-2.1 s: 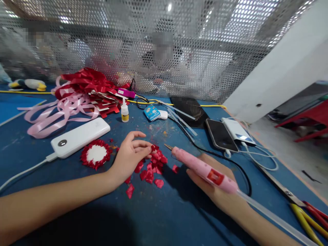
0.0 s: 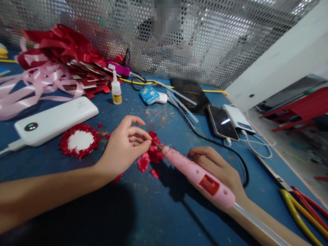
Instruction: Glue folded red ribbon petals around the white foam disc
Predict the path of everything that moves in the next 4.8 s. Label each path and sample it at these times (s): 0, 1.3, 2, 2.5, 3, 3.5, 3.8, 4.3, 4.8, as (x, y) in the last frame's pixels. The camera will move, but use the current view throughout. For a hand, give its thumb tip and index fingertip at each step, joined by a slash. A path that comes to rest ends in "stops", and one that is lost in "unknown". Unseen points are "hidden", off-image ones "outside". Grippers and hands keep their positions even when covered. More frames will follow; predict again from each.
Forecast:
pink hot glue gun: (197, 176) (193, 143) (184, 147) stops
folded red ribbon petal: (153, 143) (153, 144) (170, 184) (166, 185) (165, 186) (163, 188) (165, 187) stops
left hand: (151, 141)/(143, 126) (152, 141)/(143, 123) (165, 181)/(166, 154) (163, 182)/(169, 155) (165, 182)/(169, 156) (162, 182)/(169, 154) (163, 182)/(168, 155) (164, 182)/(168, 154) (166, 178)/(166, 150)
right hand: (192, 165)/(189, 171) (198, 149)/(195, 137) (175, 177)/(178, 184) (168, 183)/(167, 187) (170, 185)/(170, 191) (165, 189)/(165, 190) (166, 187)/(167, 189) (170, 187)/(167, 192) (171, 187)/(168, 194)

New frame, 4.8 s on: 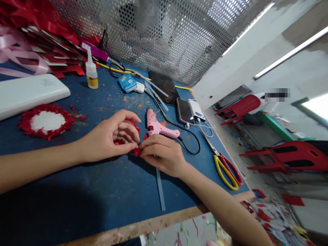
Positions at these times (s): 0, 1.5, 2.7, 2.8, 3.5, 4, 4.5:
left hand: (139, 145)/(139, 124) (134, 147)/(142, 137) (130, 146)/(134, 144) (130, 146)/(134, 144) (129, 147)/(134, 143) (131, 147)/(135, 145) (132, 137)/(129, 136)
right hand: (143, 152)/(140, 158) (144, 150)/(142, 149) (144, 149)/(142, 146) (145, 149)/(143, 144) (143, 150)/(140, 148) (144, 149)/(141, 149) (147, 150)/(149, 153)

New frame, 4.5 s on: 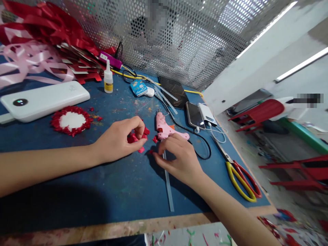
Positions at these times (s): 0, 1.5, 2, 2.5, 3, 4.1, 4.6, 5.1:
left hand: (143, 138)/(140, 136) (143, 195)/(169, 135) (143, 195)/(170, 138) (144, 196)/(169, 139) (143, 195)/(169, 140) stops
right hand: (156, 150)/(158, 154) (136, 178)/(131, 175) (134, 180)/(130, 178) (132, 178)/(131, 176) (132, 179)/(132, 176) (133, 179)/(132, 177) (136, 173)/(134, 173) (134, 169)/(137, 163)

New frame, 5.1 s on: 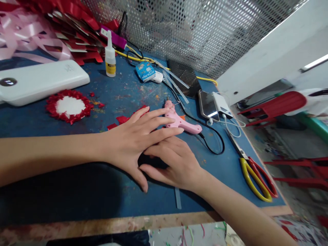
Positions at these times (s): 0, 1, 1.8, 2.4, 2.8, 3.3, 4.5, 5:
right hand: (141, 163)/(144, 157) (148, 149)/(156, 152) (144, 164)/(151, 124) (145, 157)/(156, 120) (149, 155)/(170, 114) (155, 147)/(170, 115) (205, 105)/(206, 102) (213, 105)/(208, 102)

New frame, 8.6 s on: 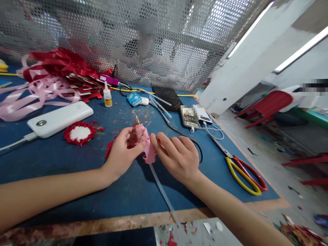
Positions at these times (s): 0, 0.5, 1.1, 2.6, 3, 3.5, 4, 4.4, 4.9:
pink hot glue gun: (146, 143) (144, 144) (144, 146) (143, 147) (146, 143) (149, 142) (164, 132) (159, 137) (152, 142)
left hand: (146, 140)/(142, 130) (144, 140)/(141, 131) (142, 136)/(141, 132) (137, 134)/(139, 133) (141, 137)/(142, 129) (138, 139)/(139, 131) (133, 132)/(130, 129) (142, 138)/(139, 136) (142, 134)/(140, 134)
right hand: (157, 142)/(152, 136) (155, 142)/(151, 137) (155, 144)/(148, 138) (155, 145)/(150, 139) (159, 142)/(153, 136) (161, 140)/(156, 134) (176, 132)/(170, 126) (170, 135)/(165, 130) (165, 140)/(158, 134)

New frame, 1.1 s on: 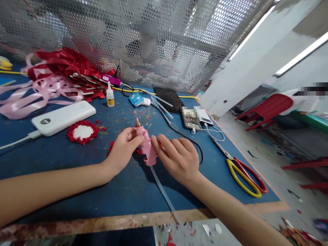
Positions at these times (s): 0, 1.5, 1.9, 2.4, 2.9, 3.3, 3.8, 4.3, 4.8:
pink hot glue gun: (147, 146) (146, 147) (149, 144) (152, 142) (167, 133) (161, 138) (155, 142) (150, 146) (150, 146)
left hand: (145, 136)/(144, 132) (140, 134)/(142, 134) (144, 137)/(145, 129) (141, 139)/(141, 132) (136, 132)/(133, 129) (145, 138)/(141, 136) (145, 134)/(142, 134) (147, 138)/(147, 137) (145, 140)/(142, 136)
right hand: (158, 144)/(151, 138) (157, 145)/(152, 139) (161, 143)/(156, 136) (164, 141)/(158, 135) (178, 133)/(172, 127) (172, 135)/(167, 130) (168, 141)/(160, 134) (162, 144)/(156, 138) (162, 145)/(155, 138)

